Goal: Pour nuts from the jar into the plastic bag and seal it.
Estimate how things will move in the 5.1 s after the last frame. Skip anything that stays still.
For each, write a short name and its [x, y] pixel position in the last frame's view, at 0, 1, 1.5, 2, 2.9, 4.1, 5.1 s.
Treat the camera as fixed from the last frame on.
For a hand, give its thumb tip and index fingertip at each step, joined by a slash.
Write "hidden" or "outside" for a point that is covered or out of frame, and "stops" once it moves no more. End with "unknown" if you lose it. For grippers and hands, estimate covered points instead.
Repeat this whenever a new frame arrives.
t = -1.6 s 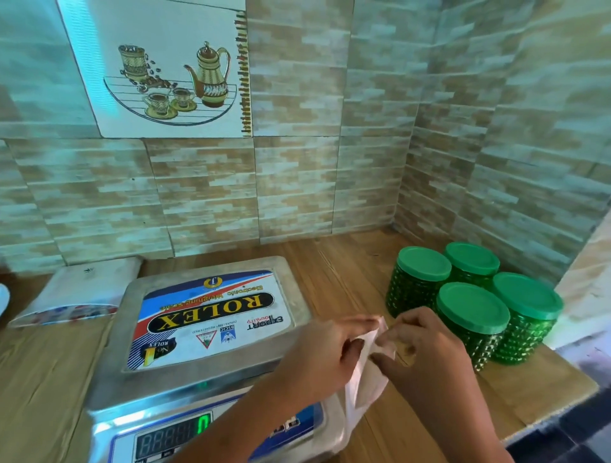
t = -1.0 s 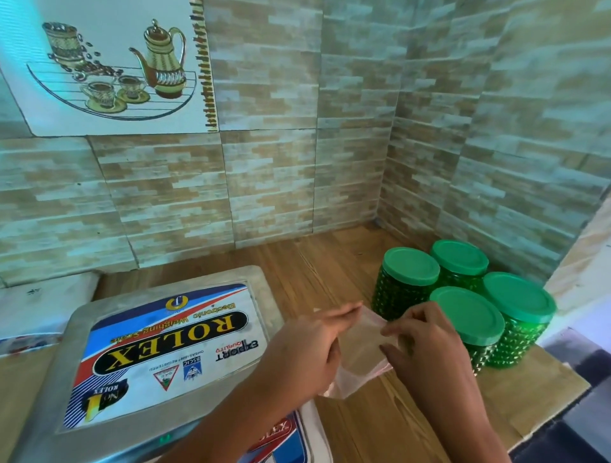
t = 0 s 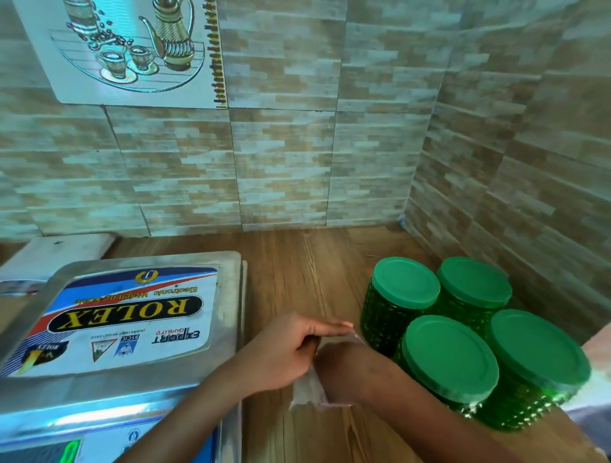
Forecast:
clear zip plastic bag: [323, 380] [303, 363] [310, 377] stops
green textured jar: [395, 313] [395, 313] [388, 314] [380, 312] [365, 318] [364, 317] [364, 312]
round green jar lid: [406, 282] [406, 282] [402, 280] [385, 277] [378, 277] [377, 273] [378, 253]
left hand: [316, 338]/[355, 323] [301, 315]/[319, 294] [348, 310]/[345, 309] [354, 271]/[356, 254] [390, 295]/[388, 256] [376, 272]/[350, 267] [380, 278]/[362, 243]
right hand: [304, 386]/[314, 363] [346, 353]/[329, 346] [391, 310]/[391, 246] [373, 305]/[370, 237] [382, 320]/[374, 266] [380, 320]/[373, 266] [377, 323]/[369, 272]

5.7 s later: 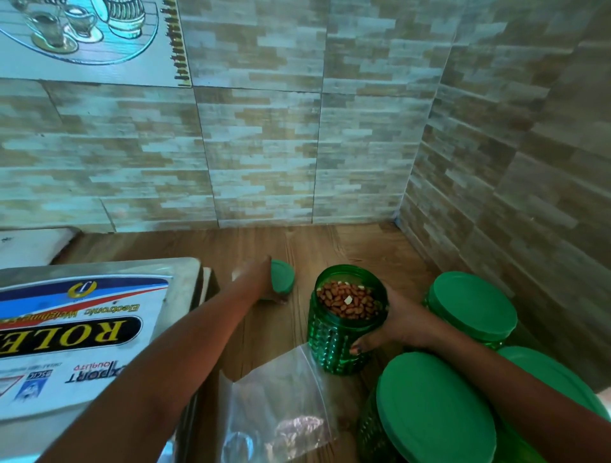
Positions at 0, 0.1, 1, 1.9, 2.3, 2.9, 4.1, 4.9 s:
clear zip plastic bag: [277, 406] [277, 406] [277, 406] [295, 376] [292, 329] [299, 315] [303, 373] [301, 376]
green textured jar: [345, 325] [345, 323] [357, 276] [372, 273] [362, 275] [363, 280] [382, 282] [383, 278]
left hand: [287, 304]/[266, 255] [287, 308]/[268, 254] [347, 315]/[343, 244] [322, 363]/[304, 356] [292, 321]/[292, 297] [302, 324]/[299, 281] [321, 325]/[332, 297] [317, 335]/[320, 289]
right hand: [356, 361]/[350, 285] [355, 362]/[349, 285] [361, 320]/[364, 230] [362, 326]/[372, 215] [344, 321]/[349, 207] [344, 350]/[335, 220] [377, 335]/[339, 244] [374, 301]/[317, 235]

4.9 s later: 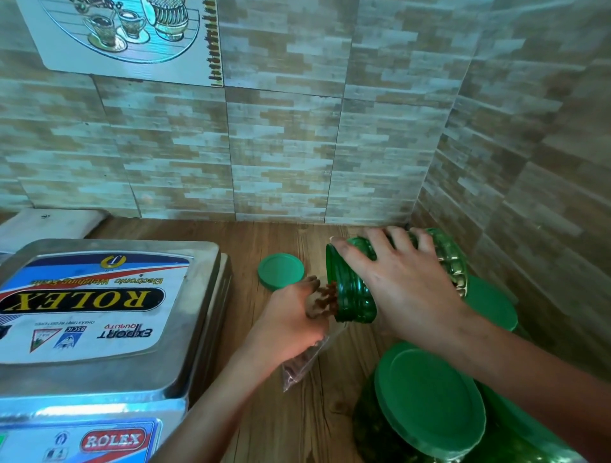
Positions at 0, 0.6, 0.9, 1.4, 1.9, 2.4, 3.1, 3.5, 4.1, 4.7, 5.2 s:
clear zip plastic bag: [305, 356] [301, 356] [301, 352] [303, 348] [303, 327] [280, 395] outside outside outside outside outside
green textured jar: [390, 275] [386, 272] [370, 282] [364, 312] [359, 313] [364, 305] stops
left hand: [323, 318]/[329, 278] [319, 315]/[319, 274] [312, 320]/[314, 277] [317, 315]/[313, 281] [311, 341]/[310, 324] [268, 410]/[283, 359] outside outside outside outside outside
right hand: [379, 290]/[329, 224] [367, 298]/[326, 223] [359, 332]/[341, 223] [351, 335]/[374, 293] [348, 313]/[348, 284] [312, 349]/[299, 344] [308, 460]/[301, 453] outside/[313, 460] outside outside outside

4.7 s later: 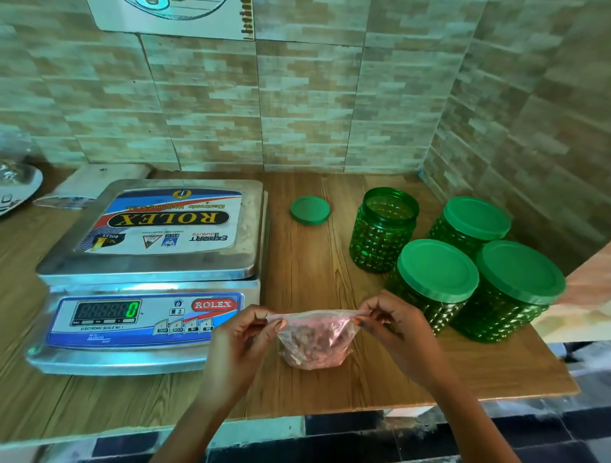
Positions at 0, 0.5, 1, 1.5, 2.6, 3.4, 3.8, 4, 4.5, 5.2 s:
clear zip plastic bag: [317, 339] [316, 340] [317, 340] [318, 341] [321, 342] [321, 341] [320, 339] [321, 340] [318, 333] [208, 218]
left hand: [279, 328]/[285, 323] [293, 320]/[290, 316] [298, 323]/[296, 322] [301, 326]/[304, 322] [311, 325]/[315, 309] [290, 326]/[290, 309] [274, 329]/[275, 324] [284, 331]/[279, 316] [318, 364]/[296, 324] [189, 236]/[185, 216]
right hand: [355, 323]/[353, 321] [349, 320]/[348, 318] [340, 320]/[341, 321] [337, 321]/[336, 319] [325, 321]/[322, 322] [342, 316]/[342, 321] [358, 314]/[358, 318] [352, 322]/[360, 316] [321, 366]/[327, 332] [219, 241]/[233, 200]

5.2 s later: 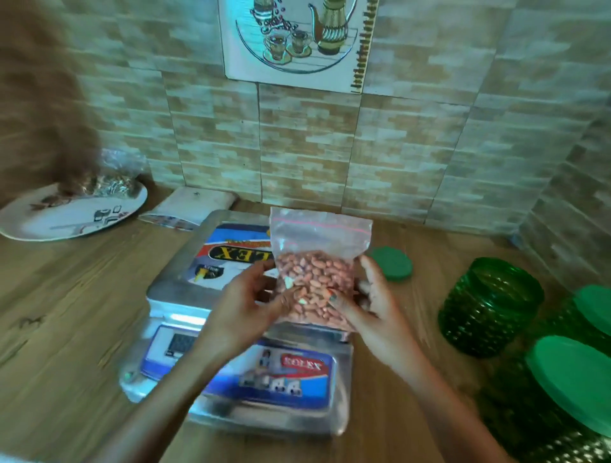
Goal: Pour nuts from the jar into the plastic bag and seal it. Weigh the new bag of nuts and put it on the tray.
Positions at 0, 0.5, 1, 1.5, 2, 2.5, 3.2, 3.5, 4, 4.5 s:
clear zip plastic bag: [317, 272] [263, 251] [256, 254] [263, 252] stops
left hand: [303, 292]/[295, 267] [253, 245]/[243, 244] [246, 253]/[242, 240] [131, 301]/[129, 275] [132, 370]/[125, 338] [133, 364]/[118, 330] [135, 363]/[119, 329] [136, 364]/[120, 330] [135, 366]/[119, 330] [123, 370]/[123, 344]
right hand: [326, 299]/[344, 256] [273, 252]/[285, 221] [268, 256]/[276, 233] [348, 309]/[358, 289] [361, 405]/[371, 379] [355, 400]/[374, 370] [364, 402]/[394, 380] [365, 404]/[392, 382] [366, 411]/[385, 385] [375, 413]/[381, 387]

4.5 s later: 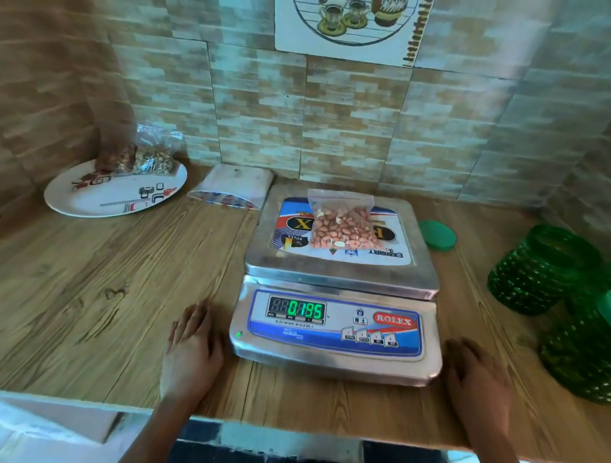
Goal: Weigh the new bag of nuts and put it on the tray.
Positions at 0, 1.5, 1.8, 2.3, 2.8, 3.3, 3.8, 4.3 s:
clear zip plastic bag: [343, 222] [347, 216] [324, 210] [184, 209] [96, 177] [115, 150] [126, 151] [127, 152]
left hand: [216, 333]/[207, 311] [312, 175]/[323, 168] [301, 243]/[290, 189] [156, 236]/[166, 213] [82, 201]/[82, 181] [106, 167]/[109, 150] [119, 167]/[106, 141] [119, 167]/[115, 142]
right hand: [449, 363]/[450, 342] [336, 252]/[352, 214] [310, 249]/[326, 211] unknown

